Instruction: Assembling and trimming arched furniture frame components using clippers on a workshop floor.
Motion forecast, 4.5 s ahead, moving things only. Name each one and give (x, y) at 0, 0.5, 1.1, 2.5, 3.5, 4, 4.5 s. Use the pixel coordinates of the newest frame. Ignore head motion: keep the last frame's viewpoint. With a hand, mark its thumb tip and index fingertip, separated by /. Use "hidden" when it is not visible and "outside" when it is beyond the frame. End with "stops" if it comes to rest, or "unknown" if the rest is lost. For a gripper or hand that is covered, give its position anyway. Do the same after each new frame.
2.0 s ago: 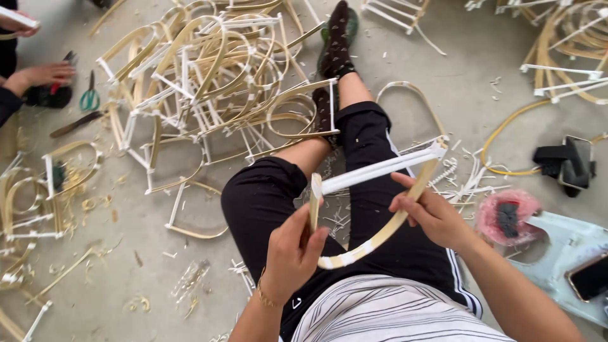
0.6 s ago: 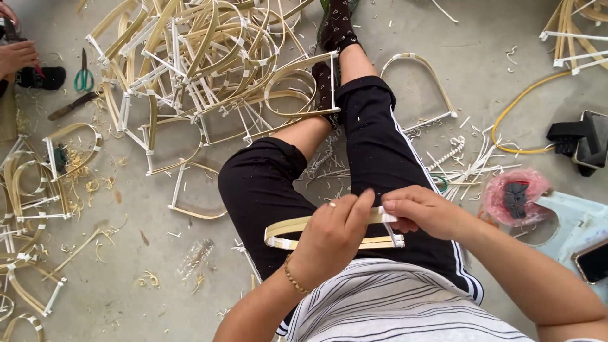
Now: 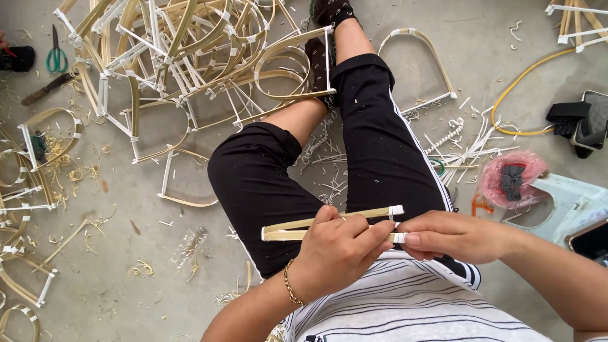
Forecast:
arched bamboo frame with white crossbar: (333, 226) (333, 213) (318, 200) (360, 265) (353, 264) hidden hidden
red-handled pruning shears: hidden (456, 203) (456, 203) (407, 215) (397, 190) (442, 168) (443, 167)
left hand: (389, 246)/(390, 227) (389, 235)/(389, 218) (300, 125)/(300, 105) (361, 205)/(366, 204) (358, 202)/(369, 195) (212, 124)/(194, 118) (244, 139)/(239, 139)
right hand: (407, 239)/(425, 259) (400, 223)/(403, 240) (427, 232)/(464, 224) (434, 253)/(397, 194) (408, 224)/(398, 203) (432, 179)/(457, 169) (395, 131)/(394, 122)

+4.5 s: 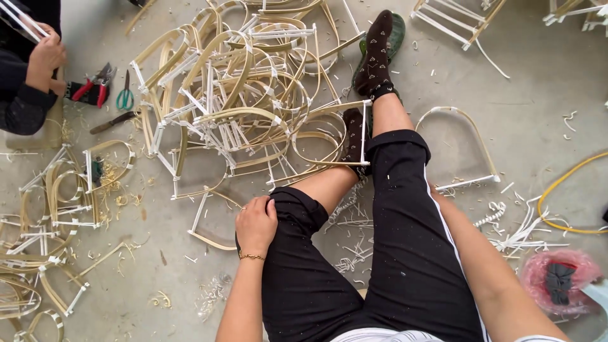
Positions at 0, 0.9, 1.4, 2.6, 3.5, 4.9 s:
arched bamboo frame with white crossbar: (456, 148) (396, 217) (358, 227) (403, 249) (386, 282) (339, 329)
left hand: (272, 202)/(268, 199) (330, 218)/(336, 197) (339, 244)/(348, 229) (346, 301)/(345, 272) (313, 257)/(325, 231) outside
right hand: (429, 193)/(429, 182) (574, 268)/(527, 216) (424, 321)/(416, 301) (495, 258)/(469, 256) outside outside

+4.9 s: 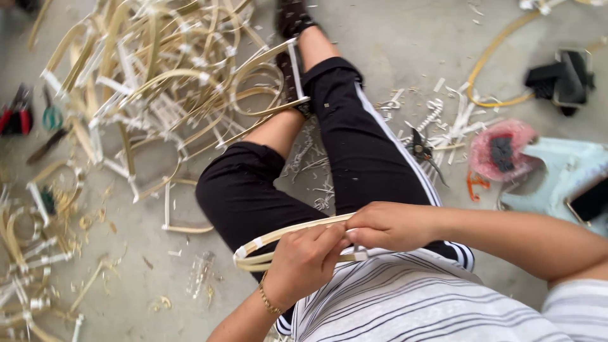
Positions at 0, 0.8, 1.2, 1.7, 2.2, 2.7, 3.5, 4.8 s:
arched bamboo frame with white crossbar: (302, 244) (318, 193) (294, 209) (336, 248) (340, 253) (291, 218) (317, 262) (278, 264)
red-handled pruning shears: (423, 154) (423, 154) (433, 148) (379, 183) (368, 197) (356, 154) (379, 152) (385, 186)
left hand: (343, 241)/(342, 233) (297, 157)/(299, 129) (321, 154)/(323, 131) (322, 184)/(334, 172) (321, 193)/(331, 185) (243, 175)/(239, 153) (316, 191)/(326, 194) (332, 253)/(320, 252)
right hand: (350, 234)/(353, 241) (408, 174)/(444, 154) (432, 172)/(438, 157) (404, 225)/(371, 176) (389, 225)/(366, 186) (356, 198)/(345, 172) (388, 192)/(384, 166) (341, 243)/(356, 251)

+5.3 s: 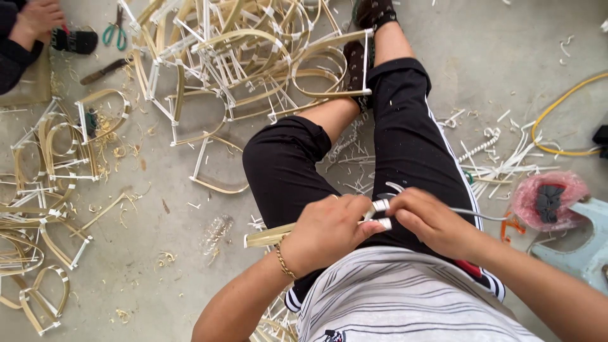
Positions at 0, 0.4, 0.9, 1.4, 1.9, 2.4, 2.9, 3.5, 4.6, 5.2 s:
arched bamboo frame with white crossbar: (318, 226) (339, 213) (350, 260) (349, 270) (349, 270) (348, 265) (350, 264) (349, 262) (348, 259) (345, 266)
left hand: (377, 226)/(361, 213) (337, 167)/(340, 138) (387, 251)/(387, 205) (401, 246)/(395, 215) (399, 239)/(393, 210) (395, 236)/(387, 204) (394, 234)/(387, 203) (386, 228)/(380, 202) (384, 226)/(373, 205) (384, 232)/(380, 212)
right hand: (398, 216)/(393, 213) (443, 246)/(455, 189) (386, 248)/(380, 232) (390, 242)/(379, 228) (388, 240)/(377, 227) (386, 234)/(371, 219) (385, 233)/(372, 222) (382, 230)/(383, 227) (379, 230)/(381, 228) (379, 242)/(378, 236)

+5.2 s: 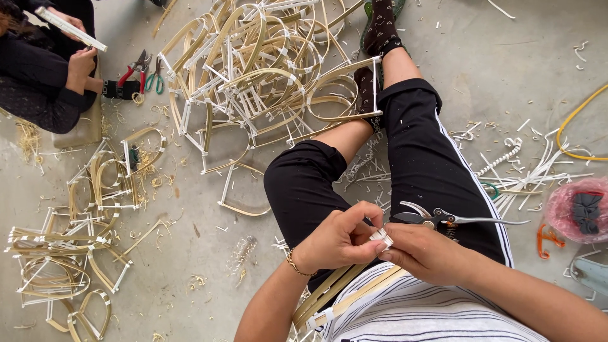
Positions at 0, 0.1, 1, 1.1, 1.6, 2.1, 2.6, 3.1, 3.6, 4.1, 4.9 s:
arched bamboo frame with white crossbar: (348, 281) (347, 282) (313, 257) (318, 264) (333, 273) (356, 296) (354, 305) (351, 294) (335, 265) (363, 278) (370, 278)
red-handled pruning shears: (442, 219) (442, 219) (442, 219) (442, 219) (442, 219) (442, 219) (442, 219) (442, 219) (444, 227) (421, 237) (422, 238)
left hand: (381, 245)/(376, 226) (381, 247)/(376, 228) (354, 199)/(361, 199) (364, 210)/(372, 209) (371, 223)/(381, 209) (380, 260)/(390, 262) (384, 274)/(391, 278) (384, 259)/(393, 255) (349, 197)/(357, 179) (362, 210)/(373, 202) (373, 218)/(382, 210)
right hand: (380, 257)/(380, 253) (379, 258)/(385, 254) (379, 194)/(356, 178) (381, 199)/(355, 190) (388, 216)/(360, 209) (405, 250)/(377, 254) (405, 266)/(378, 271) (397, 251)/(378, 248) (461, 251)/(467, 215) (428, 267)/(404, 213) (445, 267)/(417, 214)

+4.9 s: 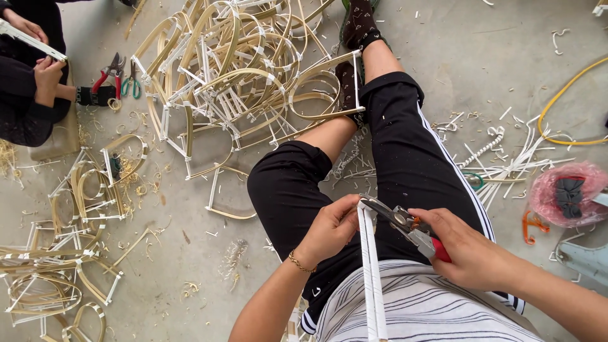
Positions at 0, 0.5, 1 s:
arched bamboo frame with white crossbar: (363, 276) (336, 266) hidden
red-handled pruning shears: (413, 231) (424, 190) (493, 188)
left hand: (363, 214)/(371, 205) (360, 201)/(368, 192) (206, 153)/(209, 137)
right hand: (437, 259)/(407, 207) (426, 222)/(422, 198) (493, 200)/(502, 204)

